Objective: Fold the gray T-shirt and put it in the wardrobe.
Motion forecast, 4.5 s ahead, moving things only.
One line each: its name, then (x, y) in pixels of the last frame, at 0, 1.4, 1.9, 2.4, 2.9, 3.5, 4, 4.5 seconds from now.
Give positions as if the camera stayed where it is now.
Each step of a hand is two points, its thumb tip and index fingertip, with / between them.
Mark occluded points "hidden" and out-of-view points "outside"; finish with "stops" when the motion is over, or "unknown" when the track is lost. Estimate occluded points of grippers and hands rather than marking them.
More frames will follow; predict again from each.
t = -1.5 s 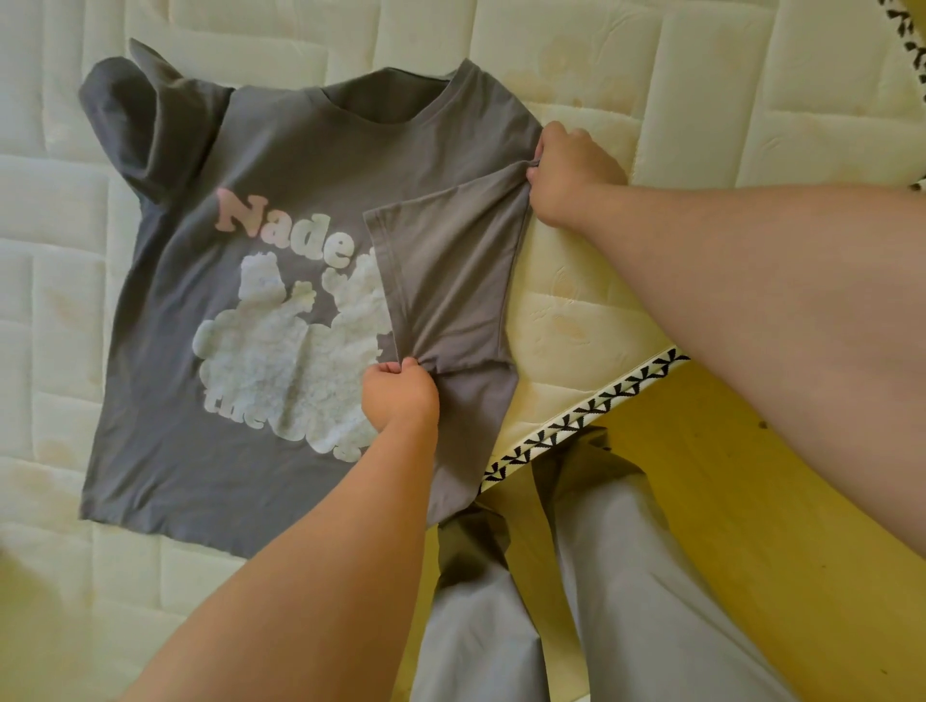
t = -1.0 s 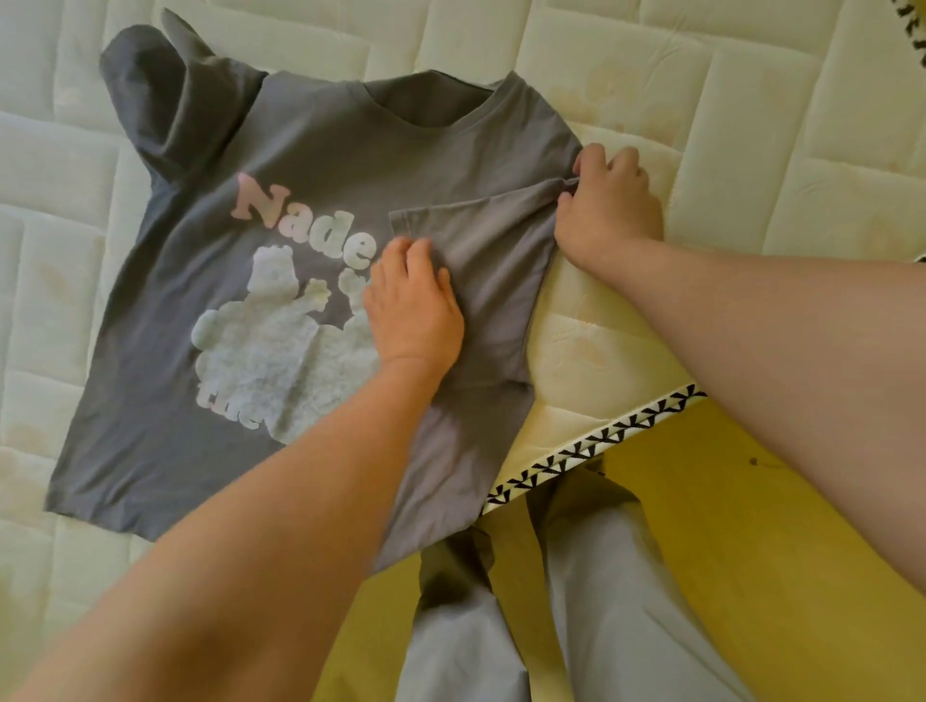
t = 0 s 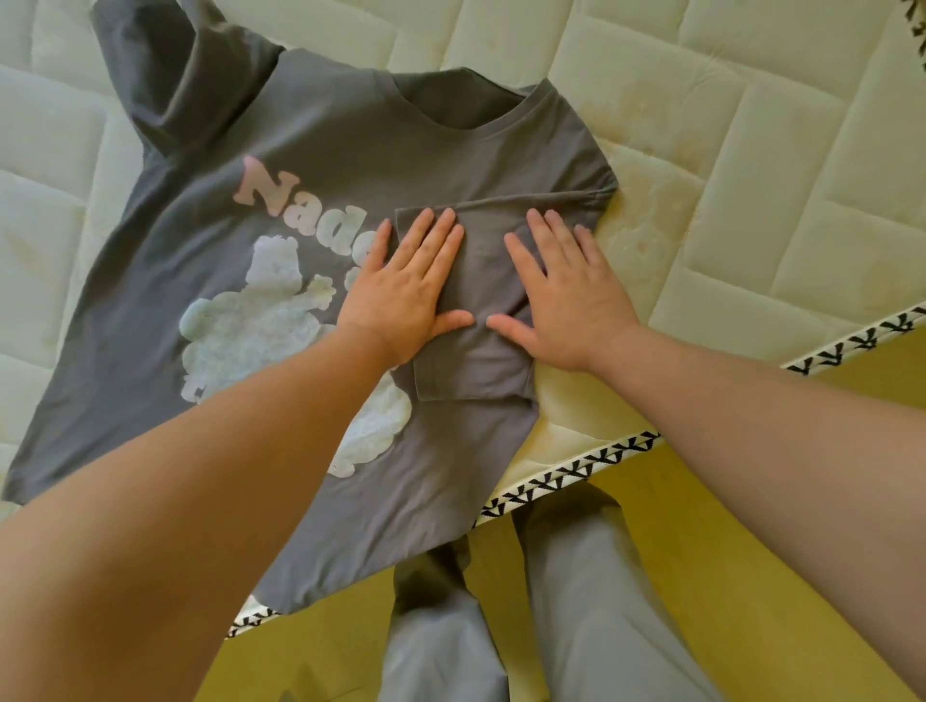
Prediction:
gray T-shirt: (326, 304) (317, 318) (307, 309) (309, 332) (316, 335) (309, 353) (311, 335) (323, 327)
left hand: (476, 310)/(455, 226) (86, 63)/(98, 88) (67, 64)/(48, 43) (228, 230)/(219, 234) (165, 152)/(165, 162) (221, 204)/(223, 232) (121, 164)/(153, 164) (141, 164)/(87, 172)
right hand: (492, 314)/(518, 232) outside outside (306, 140)/(308, 130) (183, 19)/outside (265, 110)/(305, 27) outside (321, 17)/(343, 9)

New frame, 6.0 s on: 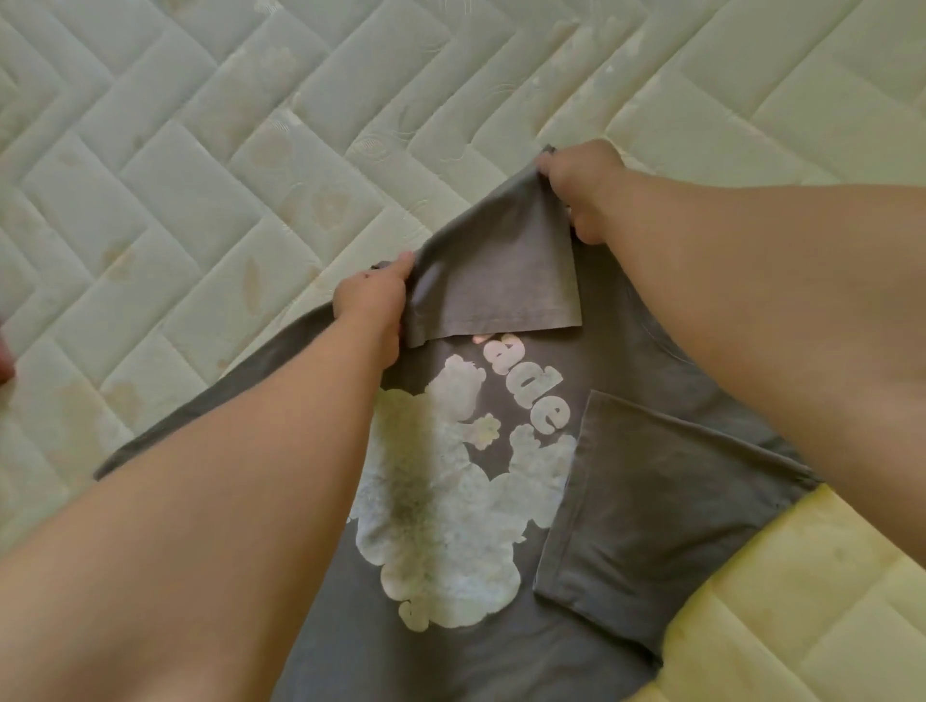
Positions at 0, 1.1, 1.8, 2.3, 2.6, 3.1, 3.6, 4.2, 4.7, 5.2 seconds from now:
gray T-shirt: (463, 470) (463, 472) (449, 476) (457, 506) (485, 489) (509, 484) (499, 470) (504, 466) (507, 473) (578, 445)
left hand: (412, 253)/(406, 277) (473, 319)/(455, 263) (440, 330)/(394, 277) (427, 341)/(420, 267) (586, 260)/(645, 206) (644, 260)/(650, 267) (584, 228)/(591, 218) (577, 213)/(611, 164) (549, 230)/(554, 213) (604, 129)/(622, 121)
right hand: (540, 169)/(543, 167) (509, 246)/(527, 193) (490, 258)/(516, 196) (722, 464)/(765, 418) (807, 457)/(849, 456) (799, 434)/(804, 424) (775, 422)/(799, 399) (761, 428)/(787, 408) (761, 477)/(793, 447) outside

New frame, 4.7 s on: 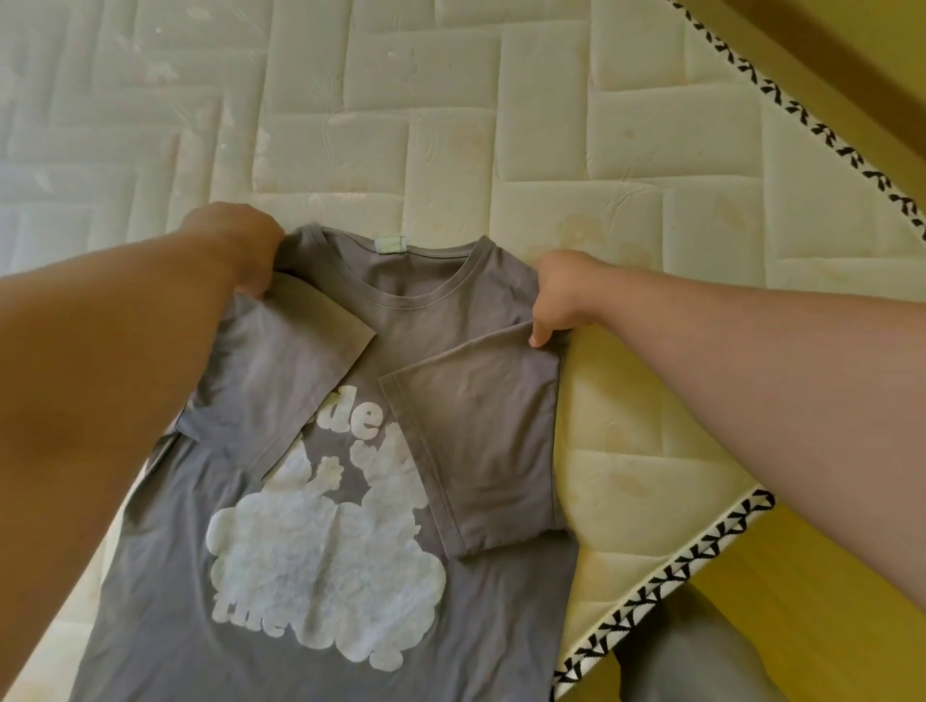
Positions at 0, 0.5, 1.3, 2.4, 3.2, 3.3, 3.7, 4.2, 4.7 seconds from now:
gray T-shirt: (354, 492) (361, 434) (346, 523) (336, 548) (343, 544) (346, 539) (348, 539) (375, 529) (358, 530)
left hand: (252, 293)/(246, 278) (194, 207)/(190, 196) (119, 511)/(131, 480) (174, 606)/(178, 608) (191, 630)/(193, 642) (195, 632)/(196, 642) (202, 568)/(149, 555) (194, 417)/(165, 407) (192, 406)/(182, 413)
right hand: (525, 344)/(540, 304) (570, 223)/(571, 208) (465, 620)/(460, 631) outside outside (374, 698)/outside (413, 601)/(421, 662) (548, 480)/(540, 500) (553, 436)/(559, 449)

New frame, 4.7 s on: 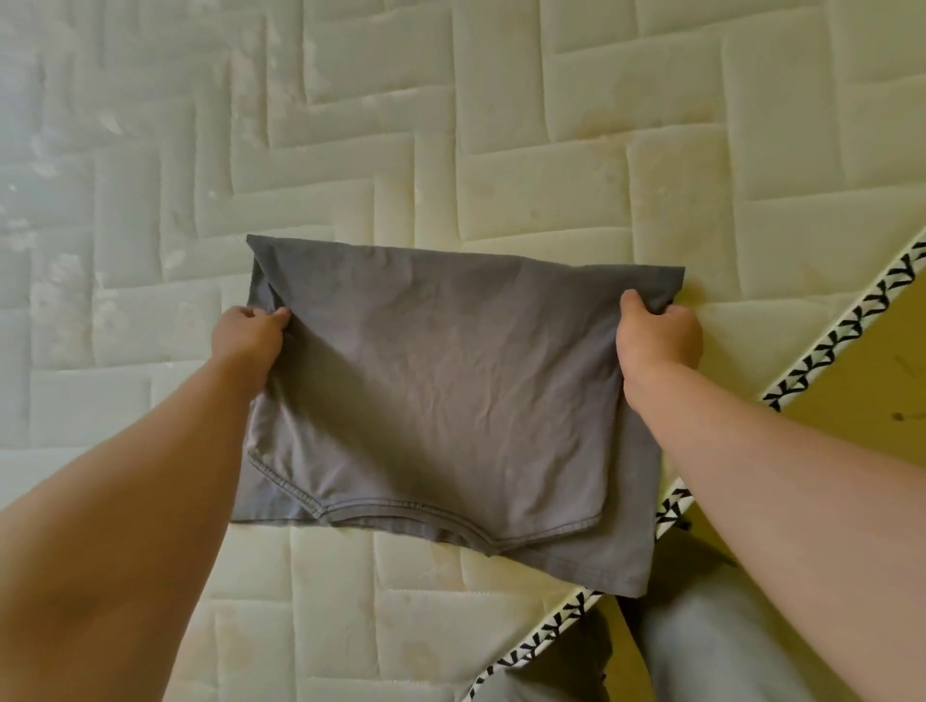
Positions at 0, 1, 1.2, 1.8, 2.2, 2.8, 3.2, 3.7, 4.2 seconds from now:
gray T-shirt: (451, 405) (449, 405) (448, 404) (440, 402) (431, 372) (421, 337) (436, 338) (463, 335) (668, 406)
left hand: (284, 308)/(273, 321) (262, 239)/(266, 239) (256, 249)/(255, 235) (283, 254)/(290, 244) (245, 210)/(243, 207) (608, 430)/(571, 383) (622, 449)/(569, 395) (588, 443)/(552, 390) (864, 521)/(871, 496)
right hand: (632, 291)/(636, 311) (650, 288)/(659, 311) (661, 290)/(666, 312) (646, 281)/(655, 278) (656, 266)/(648, 251) (634, 222)/(658, 224) (633, 238)/(646, 243) (658, 223)/(658, 228) outside

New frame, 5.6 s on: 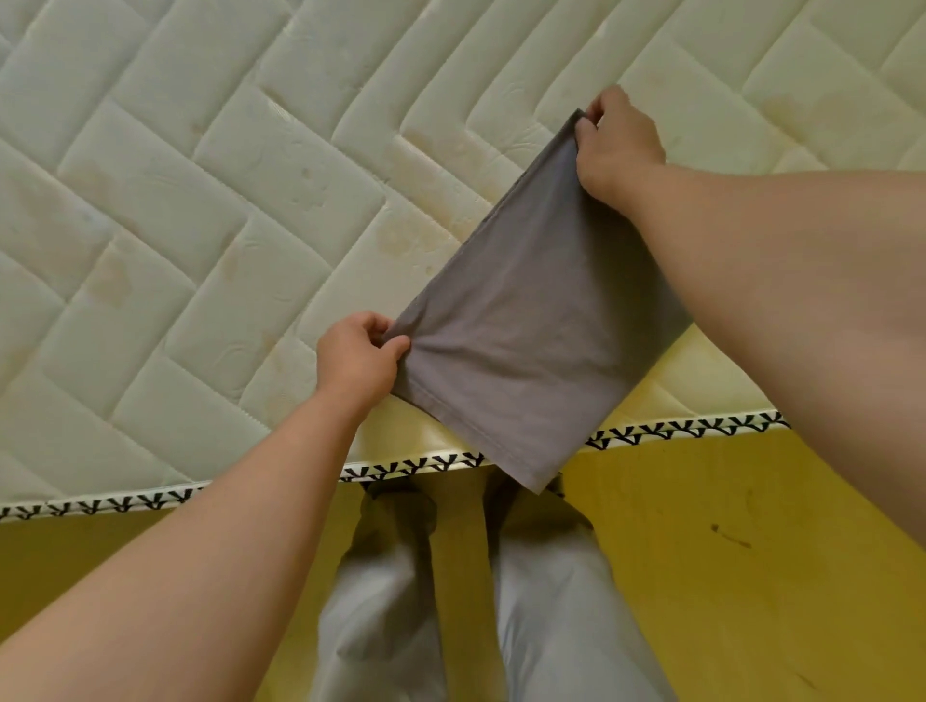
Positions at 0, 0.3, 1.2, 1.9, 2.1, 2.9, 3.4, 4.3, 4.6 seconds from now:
gray T-shirt: (538, 311) (536, 308) (559, 315) (562, 305) (564, 309) (584, 308) (609, 303) (585, 320) (571, 307)
left hand: (403, 337)/(399, 336) (394, 333)/(384, 336) (615, 229)/(628, 182) (632, 141)/(624, 144) (613, 152)/(613, 153) (613, 154)/(614, 159) (706, 221)/(723, 227) (698, 221)/(706, 217) (685, 179)/(628, 171)
right hand: (589, 116)/(591, 122) (594, 111)/(599, 114) (658, 248)/(678, 233) (742, 263)/(733, 260) (724, 290)/(720, 261) (742, 264)/(750, 255) (745, 264)/(743, 248) (734, 247)/(724, 263) (729, 255)/(742, 267)

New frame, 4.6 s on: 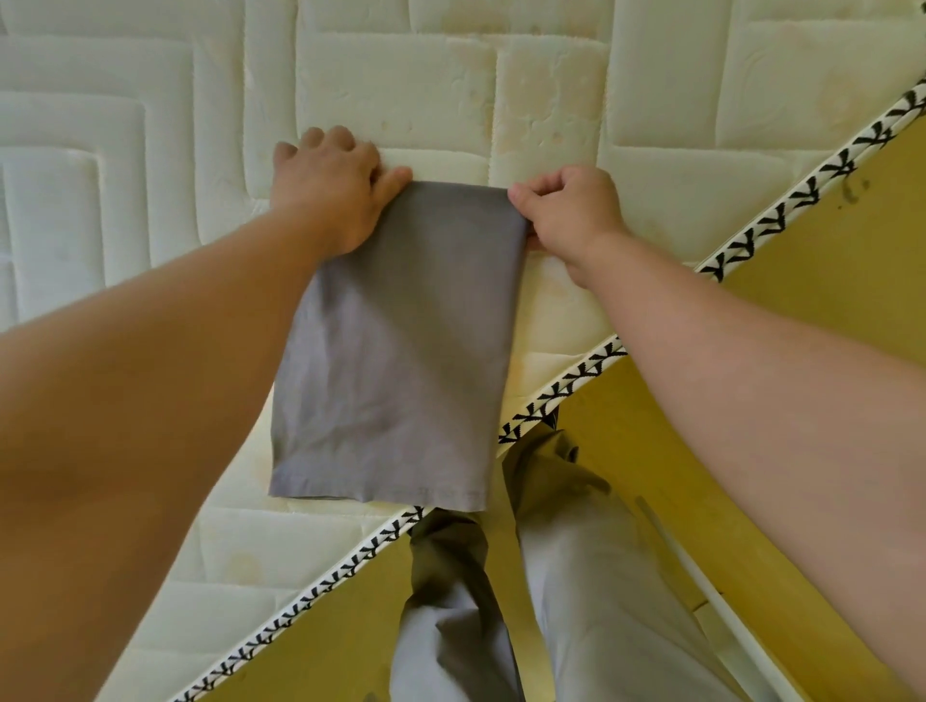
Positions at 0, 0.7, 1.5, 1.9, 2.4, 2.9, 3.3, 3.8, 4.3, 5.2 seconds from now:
gray T-shirt: (398, 340) (396, 340) (378, 321) (376, 284) (369, 262) (316, 303) (345, 323) (330, 344) (353, 331) (369, 353)
left hand: (405, 162)/(367, 180) (383, 202)/(371, 165) (461, 326)/(369, 305) (476, 292)/(362, 267) (403, 243)/(329, 206) (139, 238)/(254, 284) (240, 317)/(249, 319) (285, 291)/(272, 237) (323, 275)/(269, 223) (242, 282)/(260, 330)
right hand: (509, 192)/(524, 197) (482, 198)/(518, 172) (385, 192)/(420, 146) (360, 145)/(404, 143) (308, 199)/(337, 141) (358, 374)/(330, 340) (384, 418)/(355, 386) (342, 345)/(350, 309) (371, 320)/(411, 259) (472, 347)/(465, 379)

